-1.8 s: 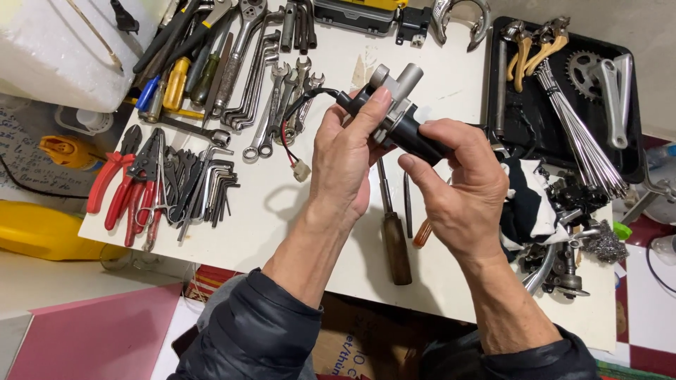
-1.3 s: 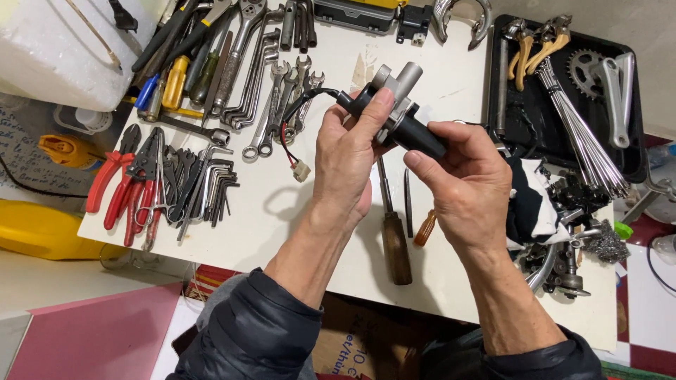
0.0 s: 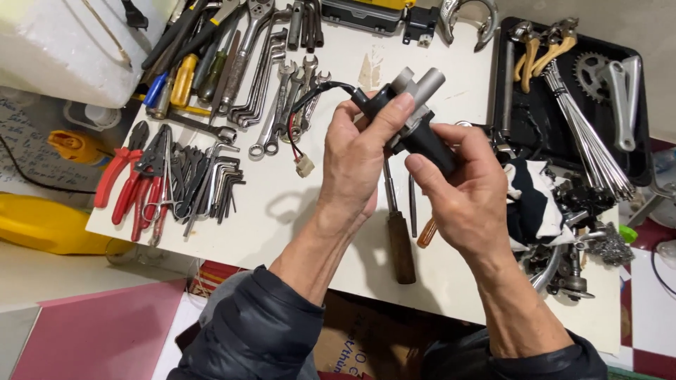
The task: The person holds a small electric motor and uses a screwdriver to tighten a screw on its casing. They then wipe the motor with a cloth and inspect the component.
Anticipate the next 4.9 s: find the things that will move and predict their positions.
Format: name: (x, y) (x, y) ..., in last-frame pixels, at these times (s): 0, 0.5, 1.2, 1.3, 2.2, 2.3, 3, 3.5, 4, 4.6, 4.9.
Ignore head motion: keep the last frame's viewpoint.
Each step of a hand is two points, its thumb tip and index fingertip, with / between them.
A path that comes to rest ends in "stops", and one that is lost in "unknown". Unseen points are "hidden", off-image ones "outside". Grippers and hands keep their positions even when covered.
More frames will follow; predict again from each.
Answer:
small silver and black motor with wires: (399, 109) (392, 102) (416, 110) (417, 111) (412, 118) (413, 120) (345, 97) (348, 113) (350, 115) (361, 112) (367, 115)
black cylindrical motor casing: (428, 145) (445, 156) (439, 145) (441, 146) (443, 146) (442, 149) (370, 118) (357, 135) (356, 149) (372, 154) (382, 158)
left hand: (404, 99)/(382, 97) (398, 87)/(380, 82) (419, 107)/(405, 97) (423, 107)/(408, 96) (416, 115)/(401, 106) (414, 115)/(398, 100) (343, 90)/(350, 94) (343, 93)/(354, 96) (354, 89)/(353, 109) (371, 90)/(354, 101) (380, 91)/(362, 102)
right hand: (412, 160)/(429, 129) (471, 136)/(442, 144) (451, 153)/(442, 138) (452, 153)/(444, 137) (441, 153)/(453, 141) (435, 155)/(449, 144) (372, 175)/(370, 166) (352, 183)/(349, 182) (355, 178)/(352, 179) (396, 136)/(392, 137) (396, 134)/(394, 135)

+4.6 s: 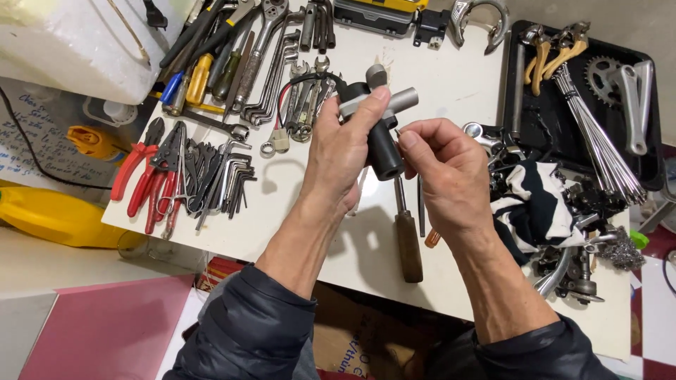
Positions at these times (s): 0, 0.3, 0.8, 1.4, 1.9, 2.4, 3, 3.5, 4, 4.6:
small silver and black motor with wires: (372, 110) (378, 113) (381, 116) (381, 115) (368, 110) (346, 108) (353, 103) (346, 102) (368, 100) (387, 107)
black cylindrical motor casing: (382, 151) (392, 155) (396, 155) (397, 155) (389, 136) (373, 125) (382, 122) (377, 107) (399, 105) (425, 113)
small screw: hidden hidden hidden hidden hidden hidden hidden (368, 168) (387, 136) (388, 131)
left hand: (383, 87)/(365, 100) (392, 89)/(373, 101) (397, 89)/(375, 105) (394, 86)/(383, 106) (353, 89)/(376, 99) (330, 93)/(347, 97) (332, 89)/(338, 104) (336, 81)/(349, 91) (354, 92)/(373, 95) (380, 100)/(398, 103)
right hand: (406, 134)/(402, 135) (406, 131)/(404, 133) (410, 126)/(410, 129) (409, 123)/(413, 122) (407, 127)/(396, 133) (356, 183)/(364, 189) (362, 195)/(355, 194) (372, 165)/(368, 160) (399, 136)/(392, 131) (397, 131)/(395, 127)

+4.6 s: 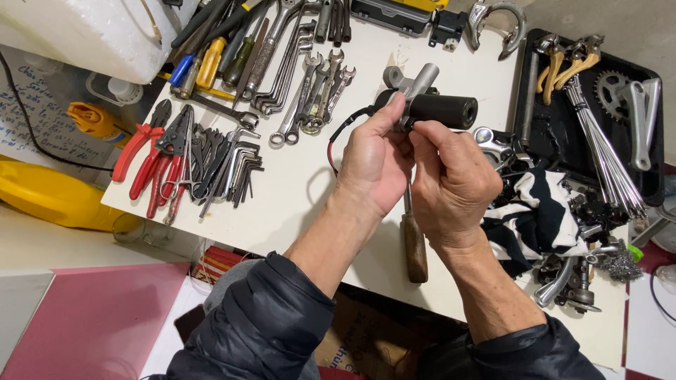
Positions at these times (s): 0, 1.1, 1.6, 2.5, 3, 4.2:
small silver and black motor with wires: (406, 102) (410, 100) (408, 98) (395, 99) (395, 110) (389, 107)
black cylindrical motor casing: (444, 111) (455, 106) (448, 104) (412, 105) (404, 123) (394, 139)
large wooden-handled screwdriver: (411, 226) (411, 226) (411, 226) (412, 228) (472, 193) (489, 228)
left hand: (400, 94)/(416, 99) (414, 104)/(416, 108) (407, 99)/(411, 103) (382, 95)/(386, 102) (382, 100)/(380, 118) (381, 85)/(384, 91)
right hand: (418, 127)/(417, 122) (422, 126)/(427, 118) (424, 132)/(422, 122) (396, 248)/(430, 236) (479, 207)/(479, 192) (502, 263)/(507, 225)

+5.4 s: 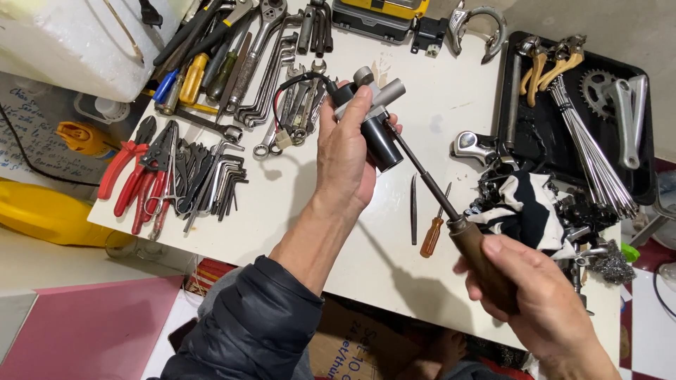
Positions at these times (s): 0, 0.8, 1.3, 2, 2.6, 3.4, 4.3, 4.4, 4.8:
left hand: (367, 89)/(353, 87) (369, 90)/(355, 87) (372, 94)/(358, 91) (374, 94)/(362, 93) (371, 95)/(359, 93) (373, 95)/(361, 96) stops
right hand: (483, 243)/(465, 260) (490, 243)/(459, 262) (489, 244)/(455, 269) (458, 272)/(476, 265) (491, 248)/(464, 269) (477, 263)/(469, 265) (480, 260)/(478, 270) (498, 248)/(461, 267) (481, 264)/(482, 270)

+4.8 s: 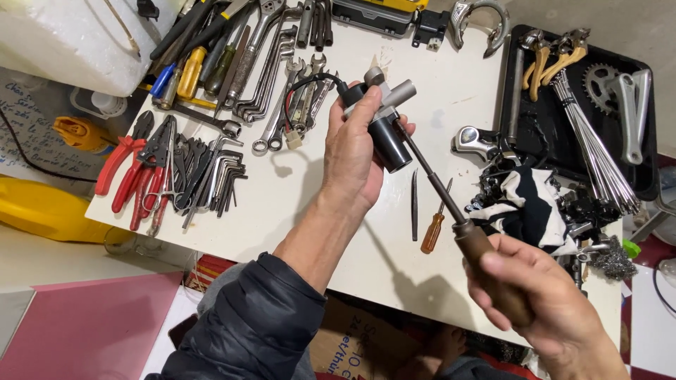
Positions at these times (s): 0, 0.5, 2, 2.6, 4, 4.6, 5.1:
right hand: (485, 261)/(485, 267) (497, 250)/(472, 264) (463, 268)/(477, 252) (481, 260)/(489, 262) (486, 254)/(479, 225) (480, 258)/(488, 226) (494, 247)/(471, 239)

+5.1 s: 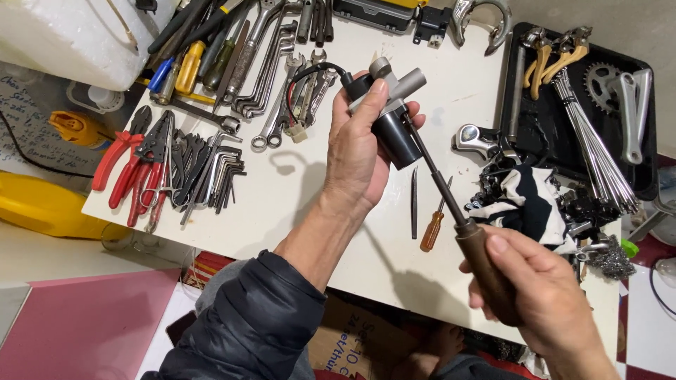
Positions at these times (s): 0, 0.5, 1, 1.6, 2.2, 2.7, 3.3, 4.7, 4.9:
right hand: (491, 243)/(469, 234) (504, 250)/(474, 256) (464, 267)/(477, 250) (464, 265)/(480, 241) (458, 266)/(483, 233) (482, 252)/(461, 259) (487, 254)/(461, 254) (456, 267)/(485, 230) (482, 260)/(475, 264)

